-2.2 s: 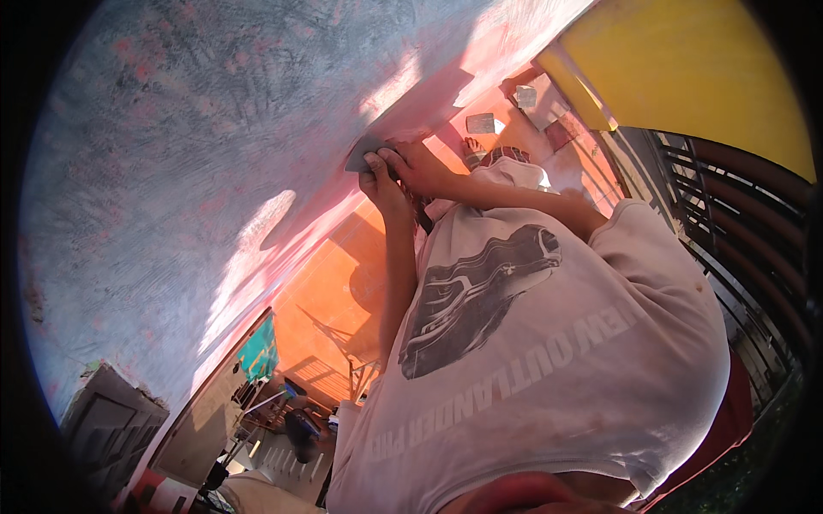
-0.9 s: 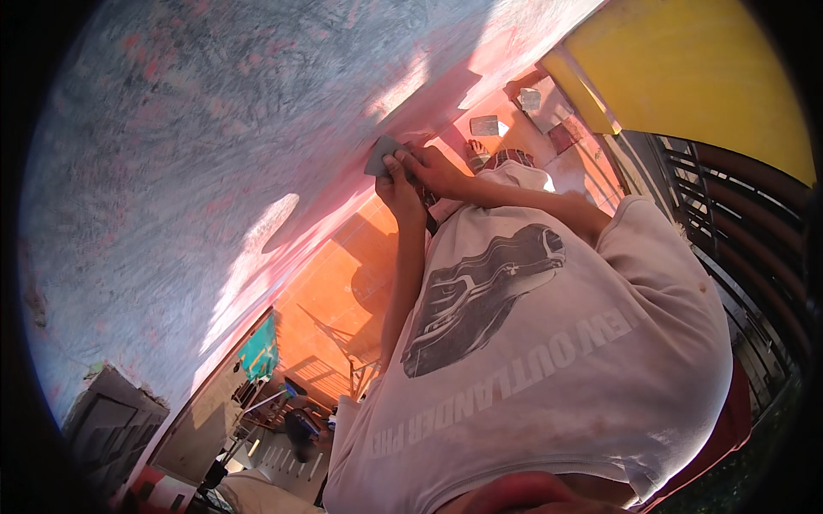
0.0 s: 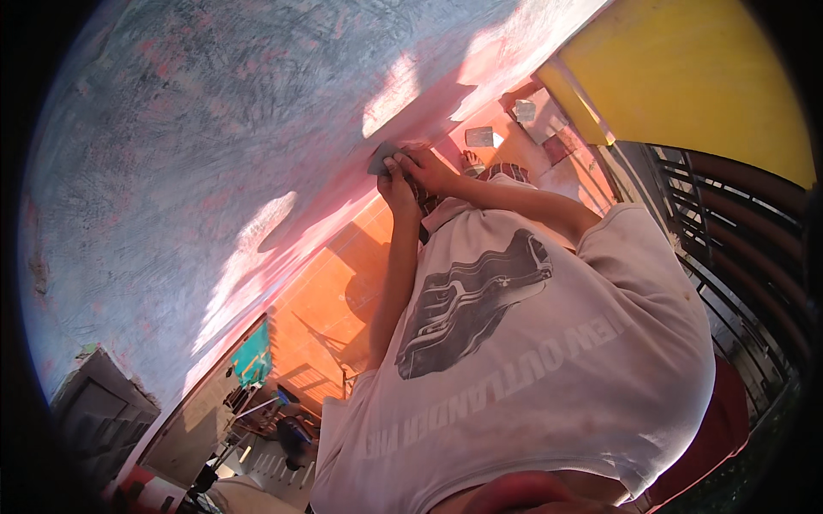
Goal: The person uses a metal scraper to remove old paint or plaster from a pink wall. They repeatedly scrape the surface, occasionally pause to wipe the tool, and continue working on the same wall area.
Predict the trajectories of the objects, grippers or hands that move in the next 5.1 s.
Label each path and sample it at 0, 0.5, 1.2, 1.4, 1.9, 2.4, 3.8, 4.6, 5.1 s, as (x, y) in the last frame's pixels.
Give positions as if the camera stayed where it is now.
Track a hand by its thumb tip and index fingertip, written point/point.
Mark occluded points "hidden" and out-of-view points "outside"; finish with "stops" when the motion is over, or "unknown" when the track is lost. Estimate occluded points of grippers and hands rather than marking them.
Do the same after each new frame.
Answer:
right hand: (396, 158)/(390, 160) (402, 158)/(398, 161) (399, 157)/(393, 161) (399, 157)/(395, 163) (393, 158)/(389, 159) (391, 159)/(388, 160) (387, 161)/(384, 171) (392, 158)/(386, 163) (404, 156)/(407, 168)

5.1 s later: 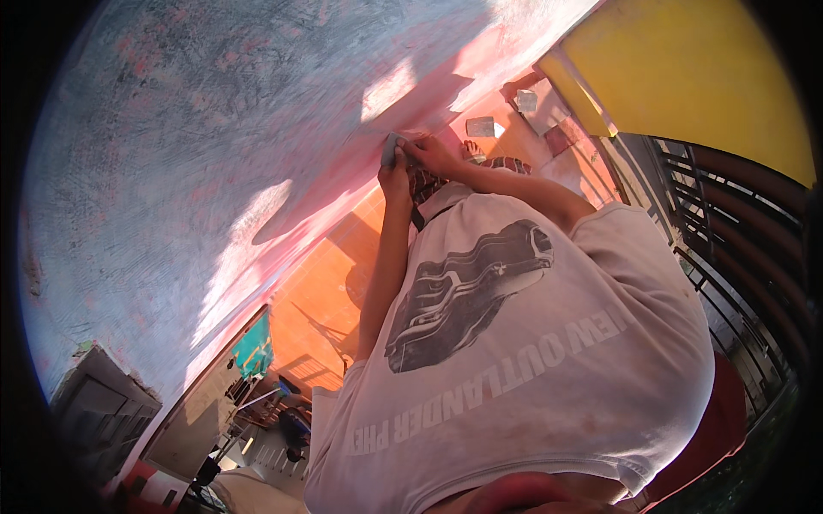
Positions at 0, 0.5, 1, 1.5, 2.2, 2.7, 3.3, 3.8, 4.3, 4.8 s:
metal paint scraper: (392, 149) (380, 151) (376, 149) (380, 149) (387, 150) (384, 151) (378, 152) (369, 153) (368, 151) (357, 148)
left hand: (396, 146)/(399, 143) (386, 149)/(387, 140) (384, 149)/(383, 138) (387, 147)/(389, 139) (394, 147)/(396, 145) (389, 148)/(393, 148) (385, 147)/(388, 147) (378, 148)/(379, 141) (372, 146)/(374, 143) (367, 148)/(369, 142)
right hand: (402, 145)/(406, 158) (392, 145)/(390, 153) (389, 144)/(388, 156) (392, 144)/(390, 150) (397, 141)/(397, 160) (392, 142)/(393, 163) (390, 143)/(388, 160) (384, 146)/(380, 161) (377, 145)/(377, 163) (377, 147)/(376, 166)

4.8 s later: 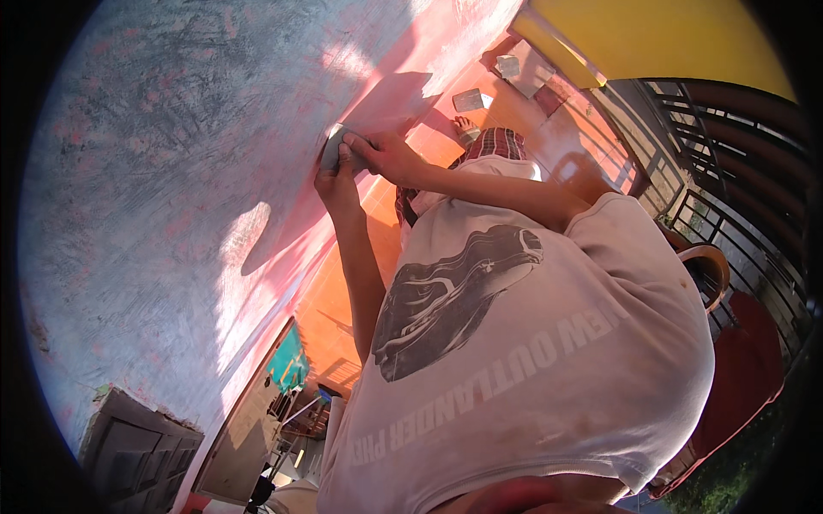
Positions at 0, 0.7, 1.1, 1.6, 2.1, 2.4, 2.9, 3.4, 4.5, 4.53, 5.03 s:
metal paint scraper: (337, 146) (341, 144) (350, 146) (349, 146) (326, 160) (393, 216) (494, 274) (575, 289) (445, 138) (439, 134) (407, 118)
left hand: (347, 144)/(348, 138) (348, 141)/(347, 135) (354, 141)/(357, 140) (355, 141)/(353, 137) (328, 162)/(332, 153) (365, 206)/(373, 201) (471, 286)/(481, 274) (556, 306)/(561, 288) (471, 146)/(470, 147) (461, 140)/(463, 142) (429, 121)/(435, 121)
right hand: (355, 141)/(360, 160) (354, 137)/(363, 160) (360, 138)/(369, 160) (361, 136)/(371, 162) (335, 156)/(339, 166) (395, 210)/(407, 204) (498, 270)/(502, 258) (586, 285)/(579, 274) (449, 135)/(450, 134) (440, 132)/(441, 131) (404, 122)/(412, 122)

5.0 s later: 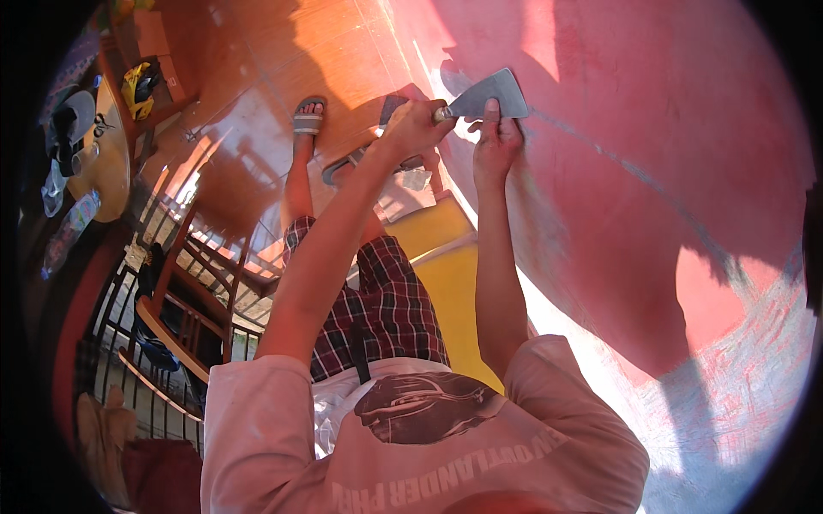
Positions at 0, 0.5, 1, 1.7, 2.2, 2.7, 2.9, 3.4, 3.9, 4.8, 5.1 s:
metal paint scraper: (485, 99) (493, 109) (483, 107) (494, 112) (500, 113) (515, 122) (514, 118) (513, 118) (529, 118) (529, 122) (523, 124)
left hand: (454, 118)/(443, 120) (451, 129)/(442, 127) (448, 134)/(440, 132) (454, 135)/(444, 131) (462, 132)/(450, 131) (471, 142)/(457, 141) (468, 141)/(458, 138) (473, 143)/(461, 141) stops
right hand: (492, 100)/(478, 105) (498, 110)/(487, 105) (494, 109)/(483, 105) (500, 112)/(488, 108) (509, 116)/(493, 109) (525, 121)/(507, 111) (521, 118)/(504, 111) (522, 119)/(507, 112) (532, 117)/(514, 109) (534, 124)/(518, 116) (535, 127)/(516, 120)

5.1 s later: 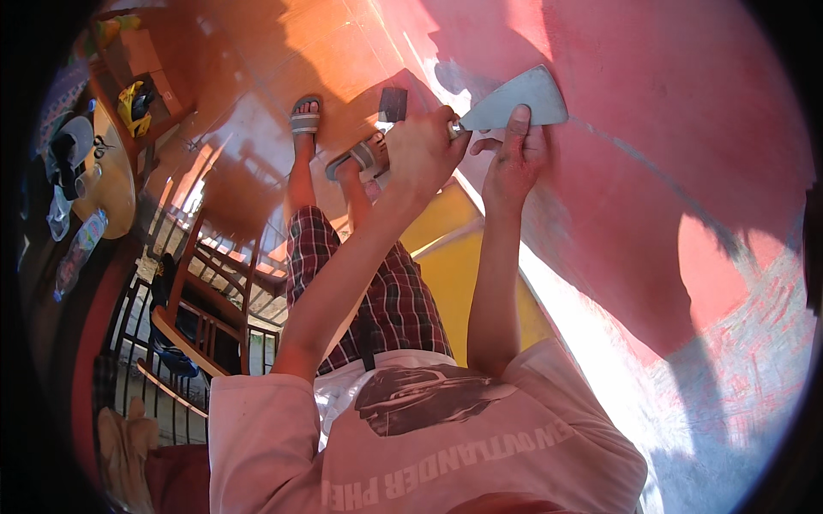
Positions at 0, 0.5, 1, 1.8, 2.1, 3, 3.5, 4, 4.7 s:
metal paint scraper: (513, 104) (517, 107) (503, 102) (541, 117) (540, 115) (537, 115) (585, 143) (557, 135) (533, 106)
left hand: (465, 130)/(450, 124) (465, 135)/(453, 125) (468, 133)/(455, 129) (482, 144)/(469, 137) (490, 148)/(475, 137) (489, 152)/(475, 140) (516, 169)/(501, 150) (507, 175)/(500, 179) (481, 123)/(478, 151)
right hand: (524, 105)/(505, 101) (523, 106)/(501, 104) (517, 103)/(495, 103) (556, 123)/(527, 118) (560, 127)/(534, 119) (562, 124)/(536, 119) (589, 144)/(561, 130) (566, 147)/(540, 141) (538, 113)/(511, 118)

